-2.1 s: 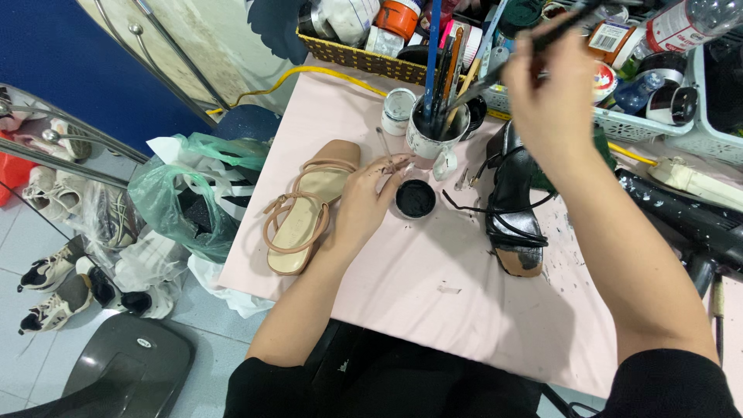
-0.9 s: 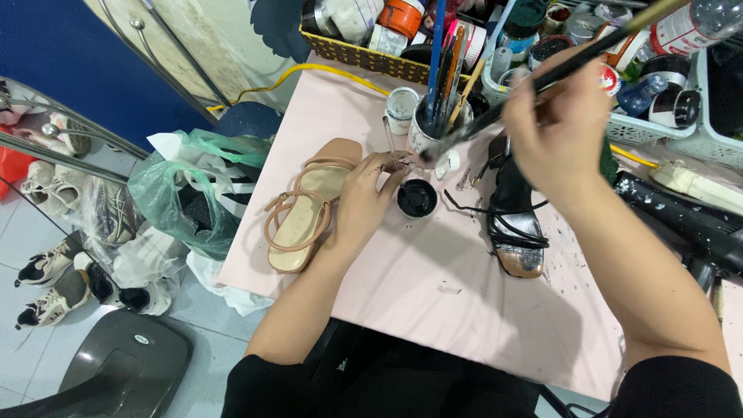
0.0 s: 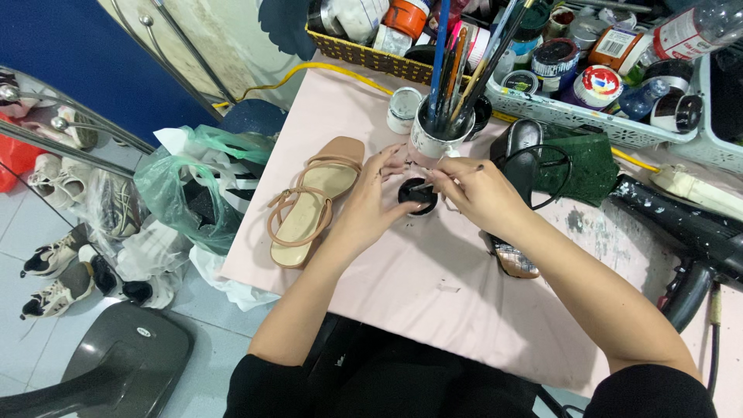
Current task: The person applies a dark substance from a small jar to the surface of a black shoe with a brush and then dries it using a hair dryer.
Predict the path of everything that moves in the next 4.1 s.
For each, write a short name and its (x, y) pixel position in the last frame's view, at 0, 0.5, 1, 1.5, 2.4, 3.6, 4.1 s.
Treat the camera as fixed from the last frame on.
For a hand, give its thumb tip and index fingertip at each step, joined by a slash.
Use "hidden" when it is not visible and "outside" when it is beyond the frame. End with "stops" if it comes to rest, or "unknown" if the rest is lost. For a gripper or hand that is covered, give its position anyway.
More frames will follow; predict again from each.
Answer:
small jar of black paint: (417, 196) (420, 202) (423, 202) (422, 204) (565, 237) (596, 235) (591, 235)
thin silver paintbrush: (443, 174) (470, 177) (471, 199) (474, 218) (676, 272) (698, 281) (688, 278)
left hand: (420, 207)/(396, 143) (416, 226)/(411, 157) (421, 224)/(421, 176) (427, 226)/(418, 186) (556, 262)/(567, 217) (589, 259)/(601, 212) (577, 257)/(601, 212)
right hand: (432, 178)/(436, 177) (450, 177)/(453, 184) (454, 199)/(460, 204) (467, 216)/(467, 216) (659, 256)/(652, 266) (673, 261)/(674, 271) (669, 259)/(668, 271)

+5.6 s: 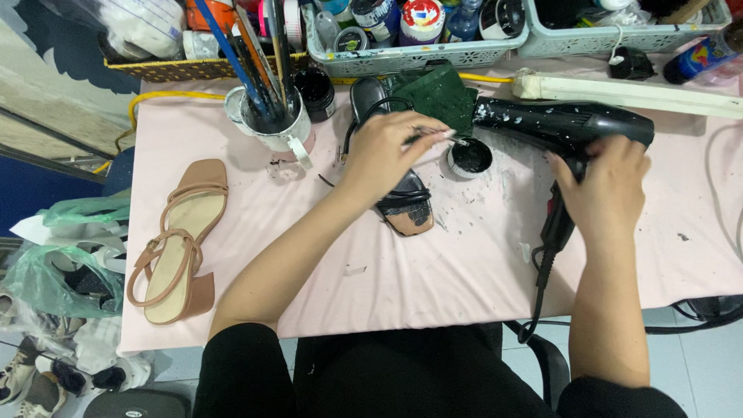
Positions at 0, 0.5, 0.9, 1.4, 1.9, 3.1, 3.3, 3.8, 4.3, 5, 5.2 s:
black hair dryer: (575, 128) (591, 132) (618, 179) (529, 214) (564, 227) (568, 135) stops
thin silver paintbrush: (435, 135) (418, 134) (415, 136) (414, 137) (414, 138) (470, 184) (518, 193) (464, 244) (462, 241) (465, 244) (460, 241)
left hand: (439, 139)/(439, 134) (415, 132)/(417, 128) (414, 133)/(413, 131) (417, 138)/(417, 137) (417, 141)/(417, 138) (457, 204)/(459, 159) (403, 189)/(402, 160) (364, 191)/(370, 171) stops
right hand: (550, 163)/(598, 153) (568, 190)/(585, 179) (614, 247)/(629, 232) (574, 255)/(585, 250) (570, 251)/(600, 217) (454, 181)/(469, 171) (514, 191)/(512, 185) (460, 239)/(457, 238) (453, 236)/(450, 235) stops

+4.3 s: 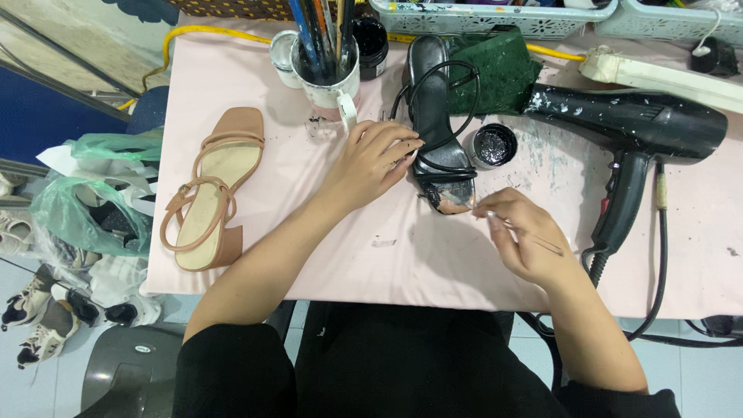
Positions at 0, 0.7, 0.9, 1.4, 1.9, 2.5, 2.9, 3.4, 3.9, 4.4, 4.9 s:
thin silver paintbrush: (507, 224) (512, 228) (506, 224) (511, 223) (513, 222) (517, 223) (537, 219) (540, 230) (529, 231) (537, 225) (548, 206)
right hand: (498, 219)/(496, 217) (497, 218)/(497, 221) (499, 219)/(500, 221) (507, 218)/(505, 218) (505, 214)/(504, 216) (510, 212)/(509, 217) (526, 211)/(525, 216) (525, 213)/(528, 221) (518, 218)/(518, 226) (526, 210)/(526, 217) (546, 196)/(543, 207)

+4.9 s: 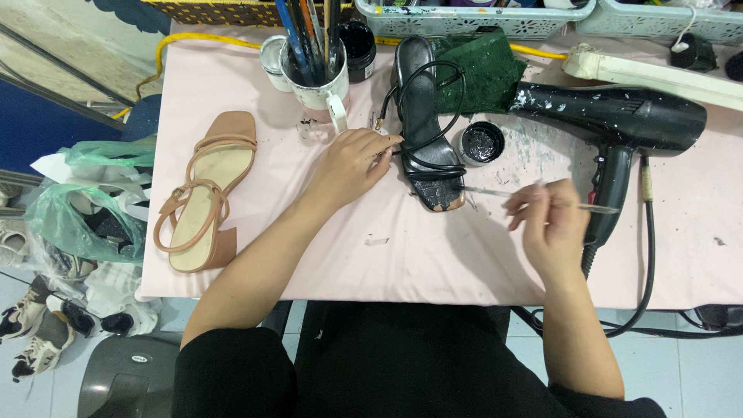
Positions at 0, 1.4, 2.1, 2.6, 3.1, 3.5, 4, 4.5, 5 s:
thin silver paintbrush: (539, 200) (518, 218) (495, 230) (509, 242) (511, 246) (496, 231) (526, 239) (528, 238) (531, 234)
right hand: (536, 189)/(534, 201) (524, 212)/(529, 218) (488, 229)/(493, 222) (489, 236)/(488, 232) (495, 239)/(496, 236) (492, 230)/(491, 223) (510, 230)/(511, 235) (516, 229)/(517, 234) (519, 225)/(523, 230)

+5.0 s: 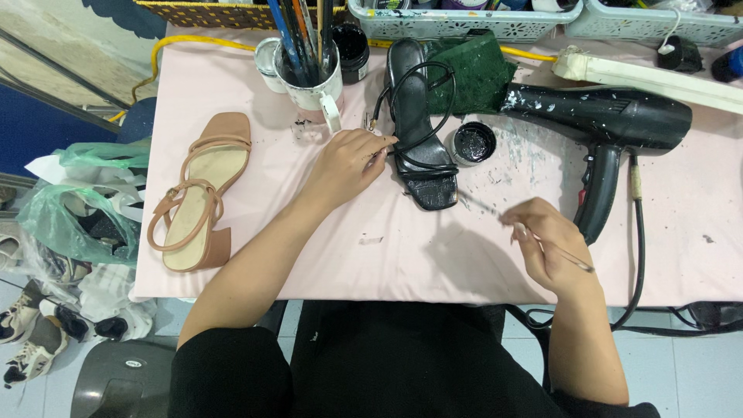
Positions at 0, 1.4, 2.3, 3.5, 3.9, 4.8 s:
thin silver paintbrush: (526, 231) (541, 219) (534, 223) (526, 225) (508, 217) (520, 236)
right hand: (515, 223)/(518, 227) (541, 207)/(535, 217) (537, 212)/(533, 221) (518, 216)/(520, 221) (503, 217)/(508, 215) (512, 223)/(514, 229)

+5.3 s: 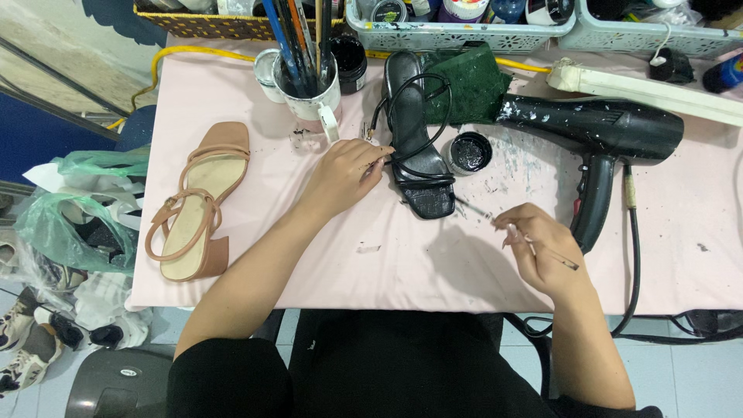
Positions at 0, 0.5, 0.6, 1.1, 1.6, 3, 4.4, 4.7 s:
black hair dryer: (602, 128) (602, 128) (602, 128) (602, 128) (602, 128) (637, 143) (547, 186) (571, 176)
thin silver paintbrush: (515, 232) (527, 229) (540, 227) (506, 228) (596, 173) (482, 116) stops
left hand: (381, 163)/(388, 151) (380, 164)/(388, 152) (380, 164)/(387, 153) (380, 164)/(387, 153) (380, 164)/(387, 151) (395, 184)/(405, 171) (392, 177)/(402, 158) (392, 177)/(403, 158)
right hand: (514, 228)/(515, 236) (523, 218)/(520, 228) (538, 216)/(532, 225) (518, 215)/(511, 225) (602, 182)/(598, 182) (627, 212)/(642, 185) (583, 235)/(603, 208) (590, 228)/(609, 201)

